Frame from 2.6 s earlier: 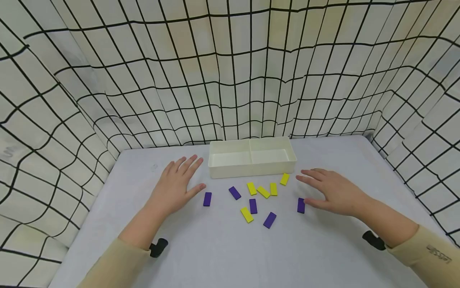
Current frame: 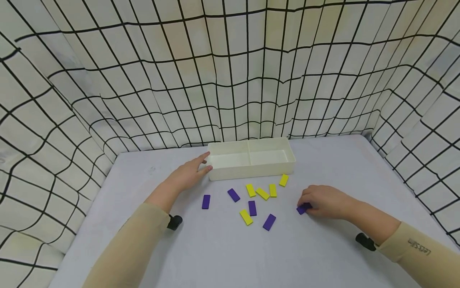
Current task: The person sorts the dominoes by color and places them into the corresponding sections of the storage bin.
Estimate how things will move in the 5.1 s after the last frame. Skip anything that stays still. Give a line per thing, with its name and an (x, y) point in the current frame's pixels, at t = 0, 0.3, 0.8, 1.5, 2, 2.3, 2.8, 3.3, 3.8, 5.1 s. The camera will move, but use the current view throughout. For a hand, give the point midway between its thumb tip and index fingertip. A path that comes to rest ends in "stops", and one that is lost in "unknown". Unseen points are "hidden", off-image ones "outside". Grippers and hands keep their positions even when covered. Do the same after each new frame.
purple domino: (303, 209) (304, 208) (303, 198) (292, 175) (272, 164) (259, 158) (238, 157) (227, 161) stops
right hand: (294, 209) (293, 209) (292, 200) (280, 177) (260, 166) (248, 160) (228, 159) (218, 162) (219, 164) (215, 159)

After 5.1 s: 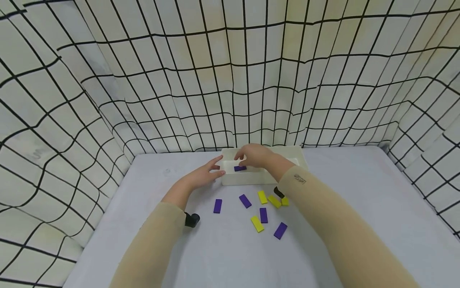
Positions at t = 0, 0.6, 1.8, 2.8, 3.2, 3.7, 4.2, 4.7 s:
purple domino: (280, 230) (280, 230) (280, 230) (282, 232) (282, 227) (281, 200) (272, 177) (265, 166)
right hand: (229, 164) (237, 170) (272, 222) (271, 232) (271, 227) (270, 202) (262, 180) (254, 168)

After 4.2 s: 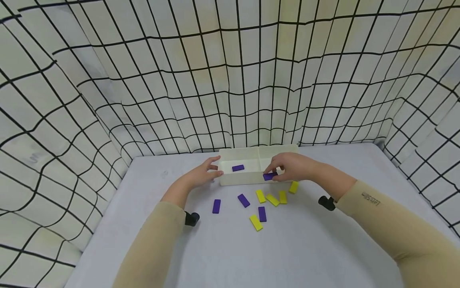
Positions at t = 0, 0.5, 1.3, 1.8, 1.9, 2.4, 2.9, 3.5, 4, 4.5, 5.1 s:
purple domino: (270, 176) (262, 165) (249, 163) stops
right hand: (260, 179) (251, 167) (239, 165) (242, 164) (242, 165) (239, 165) (237, 165) (244, 185) (251, 203) (253, 212) (253, 216)

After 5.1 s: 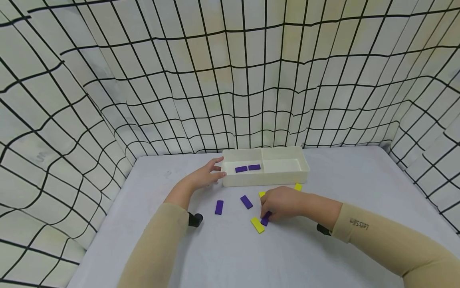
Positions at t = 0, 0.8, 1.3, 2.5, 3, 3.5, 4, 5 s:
purple domino: (266, 218) (267, 215) (264, 192) (248, 159) (250, 161) stops
right hand: (256, 218) (258, 216) (255, 194) (239, 162) (245, 162) (244, 163) (241, 162) (243, 186)

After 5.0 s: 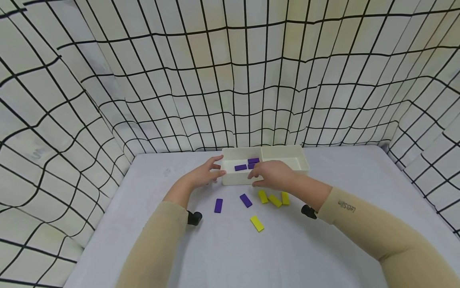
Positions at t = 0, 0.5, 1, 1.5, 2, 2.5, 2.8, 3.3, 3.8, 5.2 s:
purple domino: (246, 200) (246, 200) (246, 199) (245, 199) (245, 198) (247, 190) (249, 179) (249, 166) (244, 161) (238, 163)
right hand: (242, 184) (236, 199) (233, 203) (233, 203) (233, 202) (235, 192) (239, 182) (238, 169) (236, 164) (231, 164)

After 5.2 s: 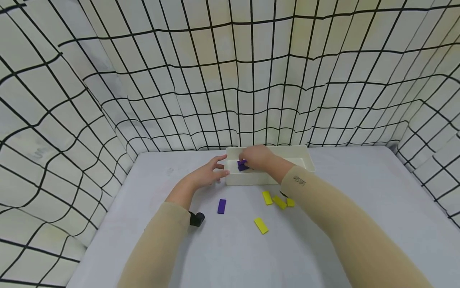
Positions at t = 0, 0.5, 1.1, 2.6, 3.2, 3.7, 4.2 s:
purple domino: (221, 206) (221, 206) (221, 206) (221, 206) (222, 207) (225, 207) (232, 199)
right hand: (235, 164) (237, 162) (242, 179) (216, 204) (215, 208) (216, 209) (222, 200)

